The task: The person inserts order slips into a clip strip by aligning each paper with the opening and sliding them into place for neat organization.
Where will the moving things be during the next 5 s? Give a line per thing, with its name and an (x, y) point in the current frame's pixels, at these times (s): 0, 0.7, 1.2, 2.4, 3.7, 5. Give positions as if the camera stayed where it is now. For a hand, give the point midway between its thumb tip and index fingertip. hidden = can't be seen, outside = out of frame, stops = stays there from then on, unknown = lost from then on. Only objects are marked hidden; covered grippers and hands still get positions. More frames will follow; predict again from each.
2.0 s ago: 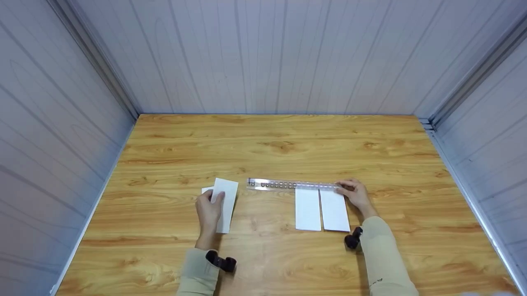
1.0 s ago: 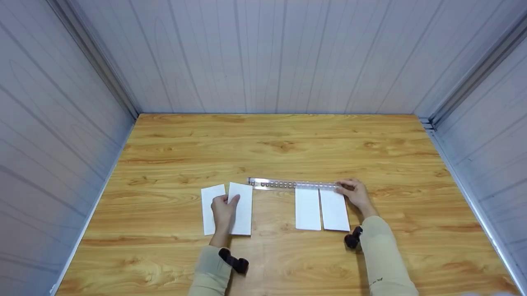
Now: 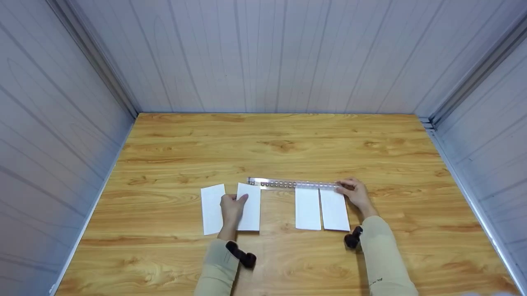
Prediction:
white paper order slip: (249, 206) (249, 205) (252, 203) (256, 201) (260, 201) (263, 202)
left hand: (242, 195) (242, 195) (245, 193) (248, 191) (252, 189) (257, 190)

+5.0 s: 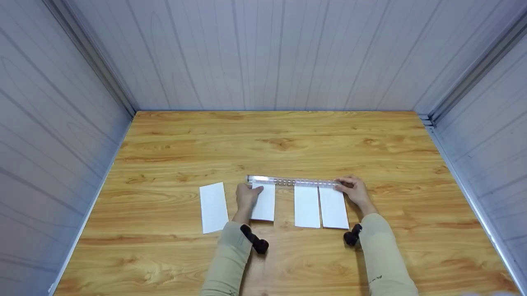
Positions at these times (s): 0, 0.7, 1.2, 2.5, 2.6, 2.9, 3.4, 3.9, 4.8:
white paper order slip: (263, 200) (265, 200) (268, 199) (273, 200) (274, 200) (274, 200) (276, 200) stops
left hand: (256, 188) (257, 187) (259, 186) (265, 187) (265, 186) (266, 187) (268, 188) stops

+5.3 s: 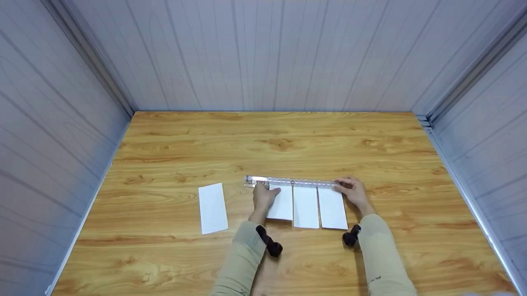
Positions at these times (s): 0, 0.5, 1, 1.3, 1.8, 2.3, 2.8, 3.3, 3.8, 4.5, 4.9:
left hand: (271, 189) (271, 188) (271, 188) (270, 188) (271, 188) (271, 190) (266, 194) (249, 197) (231, 196) (212, 196) (207, 197)

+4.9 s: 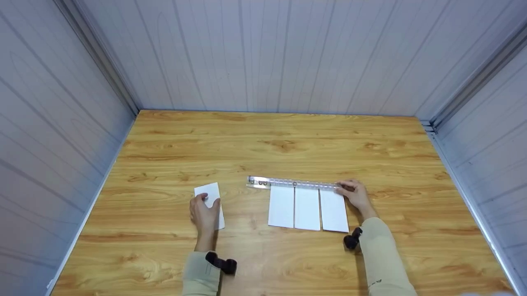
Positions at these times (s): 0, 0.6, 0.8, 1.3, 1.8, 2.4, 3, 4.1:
left hand: (209, 196) (198, 196) (196, 197) (199, 200) (198, 199) (197, 200) (199, 197) (205, 193)

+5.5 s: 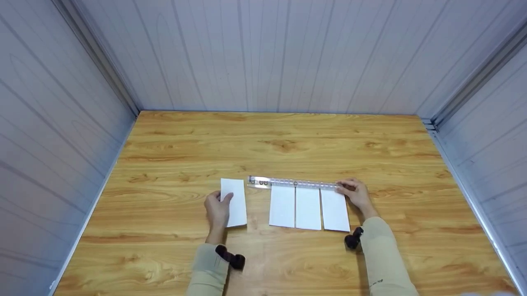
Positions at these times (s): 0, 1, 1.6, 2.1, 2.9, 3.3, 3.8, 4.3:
white paper order slip: (234, 202) (238, 203) (241, 203) (243, 201) (247, 200) (249, 199) stops
left hand: (226, 191) (232, 193) (234, 192) (237, 191) (241, 190) (242, 190) (244, 189) (247, 189)

